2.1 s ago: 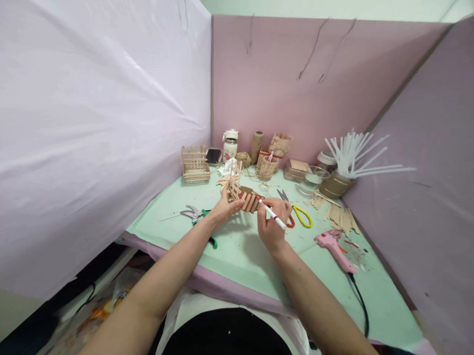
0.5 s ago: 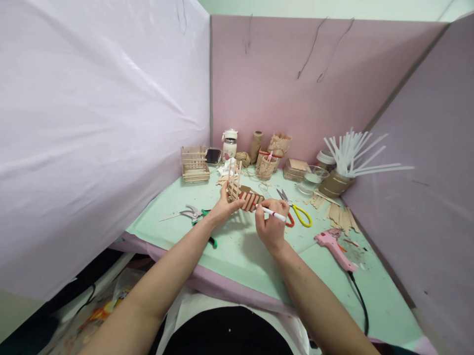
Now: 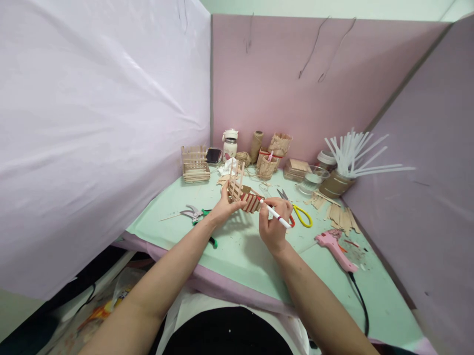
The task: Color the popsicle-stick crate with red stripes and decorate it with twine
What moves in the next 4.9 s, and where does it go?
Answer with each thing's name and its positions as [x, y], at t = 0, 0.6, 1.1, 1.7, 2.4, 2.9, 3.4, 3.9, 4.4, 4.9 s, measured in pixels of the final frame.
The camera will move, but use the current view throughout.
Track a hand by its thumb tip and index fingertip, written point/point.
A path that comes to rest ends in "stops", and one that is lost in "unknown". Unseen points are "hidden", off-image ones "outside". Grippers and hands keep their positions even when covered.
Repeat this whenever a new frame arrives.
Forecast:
right hand: [264, 204]/[263, 204] [262, 204]/[261, 205] [262, 205]/[261, 206] [260, 206]/[260, 209] [256, 208]/[256, 213] [263, 207]/[262, 207] [263, 205]/[262, 204] [259, 208]/[258, 210] stops

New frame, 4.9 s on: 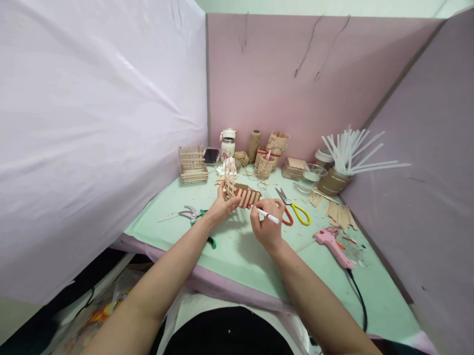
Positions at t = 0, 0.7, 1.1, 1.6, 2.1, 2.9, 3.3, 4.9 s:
white marker with red tip: [266, 214] [266, 214] [267, 214] [266, 214] [273, 221] [274, 219] stops
left hand: [242, 196]/[226, 176] [241, 196]/[226, 176] [241, 196]/[226, 177] [241, 196]/[227, 177] [234, 189]/[237, 181] [238, 192]/[238, 182] [241, 197]/[236, 180] unknown

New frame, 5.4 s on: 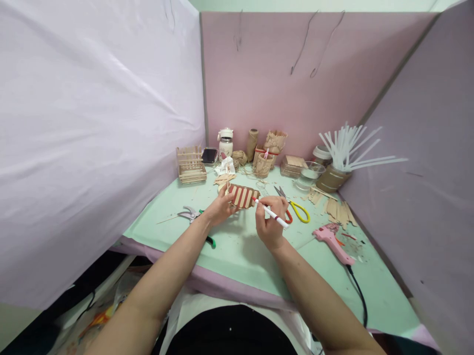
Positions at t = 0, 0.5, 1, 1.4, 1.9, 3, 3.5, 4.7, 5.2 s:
left hand: [236, 193]/[237, 182] [237, 192]/[235, 181] [237, 194]/[235, 182] [237, 192]/[234, 181] [237, 192]/[233, 181] [237, 194]/[232, 181] [237, 194]/[231, 180] [241, 196]/[223, 178] [240, 194]/[222, 179]

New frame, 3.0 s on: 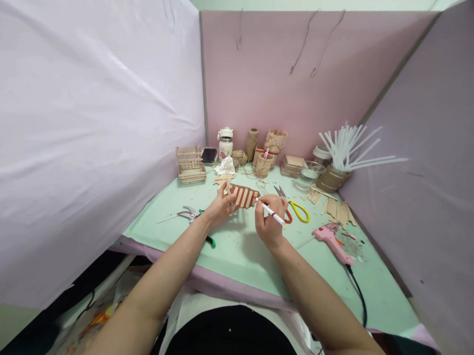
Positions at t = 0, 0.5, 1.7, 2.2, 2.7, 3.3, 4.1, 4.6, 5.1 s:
left hand: [237, 194]/[232, 180] [237, 194]/[231, 180] [241, 195]/[223, 178] [240, 194]/[222, 178] [240, 193]/[221, 177] [239, 192]/[222, 177] stops

